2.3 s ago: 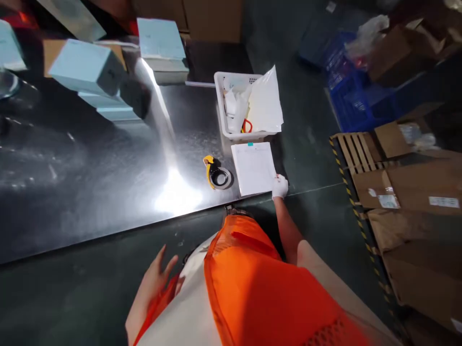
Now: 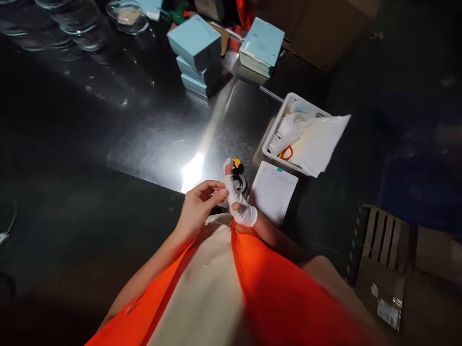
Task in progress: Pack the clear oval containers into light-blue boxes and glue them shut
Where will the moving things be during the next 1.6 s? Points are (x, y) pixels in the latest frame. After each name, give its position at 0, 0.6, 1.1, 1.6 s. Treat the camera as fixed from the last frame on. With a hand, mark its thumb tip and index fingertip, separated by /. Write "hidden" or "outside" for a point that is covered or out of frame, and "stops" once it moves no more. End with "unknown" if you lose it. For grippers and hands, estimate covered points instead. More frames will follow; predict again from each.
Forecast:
left hand: (232, 190)/(227, 189) (222, 197)/(210, 200) (234, 193)/(220, 196) (227, 192)/(211, 186)

